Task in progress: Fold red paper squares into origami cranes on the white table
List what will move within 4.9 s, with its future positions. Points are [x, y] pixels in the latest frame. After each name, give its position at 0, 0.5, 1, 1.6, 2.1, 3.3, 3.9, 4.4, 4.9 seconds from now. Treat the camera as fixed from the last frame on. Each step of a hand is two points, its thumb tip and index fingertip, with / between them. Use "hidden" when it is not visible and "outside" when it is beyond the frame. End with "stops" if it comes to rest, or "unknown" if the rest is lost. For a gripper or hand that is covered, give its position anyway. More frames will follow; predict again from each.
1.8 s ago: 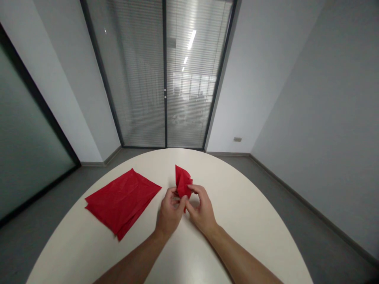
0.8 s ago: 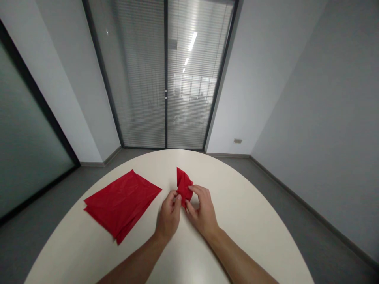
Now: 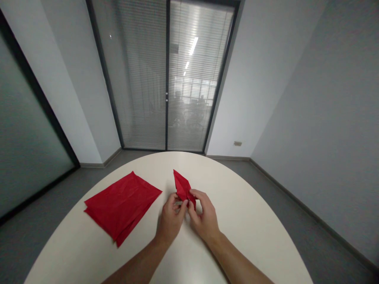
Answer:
left hand: [186, 200]/[185, 198] [186, 201]/[186, 203] [188, 203]/[189, 207] [180, 198]/[181, 196] [184, 204]/[181, 197] [182, 200]/[182, 195] [176, 195]/[173, 187] [180, 199]/[180, 196] [179, 200]/[180, 200]
right hand: [192, 203]/[189, 192] [192, 201]/[192, 191] [193, 200]/[193, 191] [197, 198]/[196, 195] [187, 203]/[196, 195] [194, 200]/[193, 197] [198, 199]/[190, 195] [191, 198]/[191, 197] [190, 198]/[196, 205]

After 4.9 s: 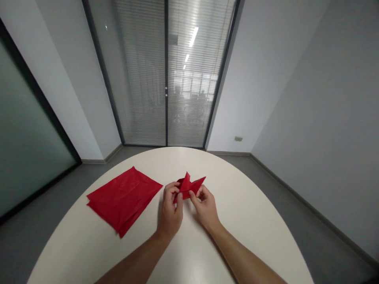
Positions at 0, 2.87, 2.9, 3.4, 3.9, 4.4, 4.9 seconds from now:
creased red paper square: [188, 187] [193, 202] [191, 198] [191, 196] [191, 192] [130, 147] [127, 194]
left hand: [180, 193]/[180, 193] [176, 184]/[182, 184] [176, 184]/[181, 184] [175, 184]/[175, 182] [175, 183]/[176, 185] [111, 152]/[112, 161] [105, 221]/[126, 212]
right hand: [191, 191]/[196, 198] [202, 184]/[199, 186] [202, 185]/[199, 186] [204, 187]/[199, 185] [207, 180]/[203, 177] [205, 183]/[206, 178] [206, 183]/[205, 178]

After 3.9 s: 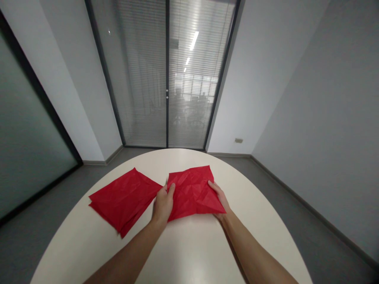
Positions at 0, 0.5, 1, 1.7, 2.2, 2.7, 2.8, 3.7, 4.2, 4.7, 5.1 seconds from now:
creased red paper square: [192, 192] [133, 148] [129, 194] [123, 182] [123, 184] [123, 184] [123, 184] [123, 184] [122, 184] [161, 178] [176, 189]
stack of red paper squares: [126, 200] [126, 200] [127, 202] [122, 186] stops
left hand: [176, 184]/[176, 186] [116, 153]/[117, 162] [108, 220]/[128, 211] [147, 192]/[138, 182] [178, 195]/[175, 183] [177, 194]/[175, 182] [177, 194]/[176, 182] [173, 188]/[169, 177] [154, 182]/[148, 185] [170, 186]/[177, 181] [179, 188]/[181, 181]
right hand: [207, 181]/[203, 178] [205, 184]/[206, 179] [206, 184]/[205, 179] [208, 183]/[205, 179] [196, 191]/[200, 180] [191, 191]/[194, 181] [190, 192]/[194, 180] [190, 193]/[194, 180] [190, 193]/[194, 181] [190, 193]/[194, 181] [206, 181]/[201, 173]

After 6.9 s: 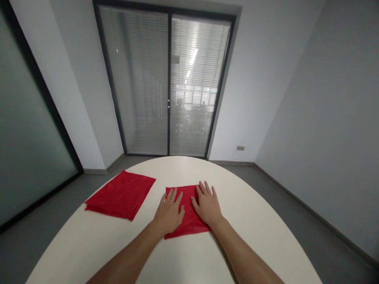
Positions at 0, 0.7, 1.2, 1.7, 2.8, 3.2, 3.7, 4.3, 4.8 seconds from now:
creased red paper square: [187, 208] [181, 204] [182, 204] [188, 198] [182, 188] stops
left hand: [182, 206]/[182, 192] [173, 196]/[167, 186] [178, 201]/[176, 190] [184, 210]/[185, 196] [181, 204]/[180, 194] [179, 200]/[179, 195] [175, 195]/[174, 197] [172, 189]/[170, 188] [170, 190]/[168, 182]
right hand: [191, 197]/[196, 185] [179, 208]/[185, 191] [181, 206]/[188, 190] [186, 202]/[194, 187] [188, 207]/[188, 192] [191, 203]/[189, 193] [194, 196]/[195, 197] [197, 190]/[198, 195] [199, 188]/[198, 189]

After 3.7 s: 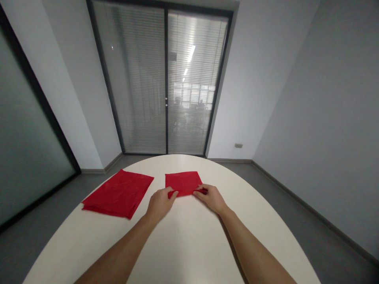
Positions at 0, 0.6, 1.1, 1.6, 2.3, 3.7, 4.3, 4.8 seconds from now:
creased red paper square: [184, 184] [185, 187] [185, 186] [184, 187] [184, 191] [184, 195] [182, 189] [183, 187]
left hand: [176, 191]/[174, 194] [172, 186]/[170, 185] [170, 187]/[168, 179] [170, 187]/[166, 179] [170, 188]/[166, 176] [181, 202]/[183, 190] [179, 194]/[179, 190] [178, 195]/[180, 191]
right hand: [194, 192]/[195, 193] [197, 186]/[198, 191] [200, 185]/[198, 185] [199, 185]/[199, 182] [198, 186]/[198, 183] [191, 196]/[193, 184] [185, 207]/[181, 196] [186, 203]/[182, 201]

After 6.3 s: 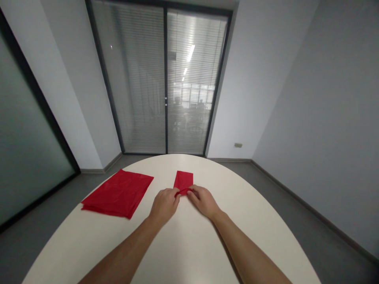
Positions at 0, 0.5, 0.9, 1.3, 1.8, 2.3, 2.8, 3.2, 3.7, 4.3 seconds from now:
creased red paper square: [184, 183] [186, 186] [182, 187] [180, 183] [185, 196] [184, 195] [184, 194] [185, 192] [185, 198] [180, 208]
left hand: [178, 194]/[179, 195] [175, 189]/[177, 187] [170, 185]/[170, 183] [164, 181]/[163, 180] [170, 187]/[172, 177] [181, 199]/[184, 191] [183, 202]/[184, 193] [183, 202]/[184, 194] [187, 217]/[186, 202] [178, 225]/[183, 214]
right hand: [190, 192]/[185, 191] [189, 192]/[187, 188] [192, 187]/[191, 186] [198, 182]/[198, 184] [196, 182]/[199, 180] [188, 191]/[184, 190] [200, 189]/[196, 185] [191, 192]/[188, 189] [190, 198]/[186, 196] [188, 216]/[182, 207]

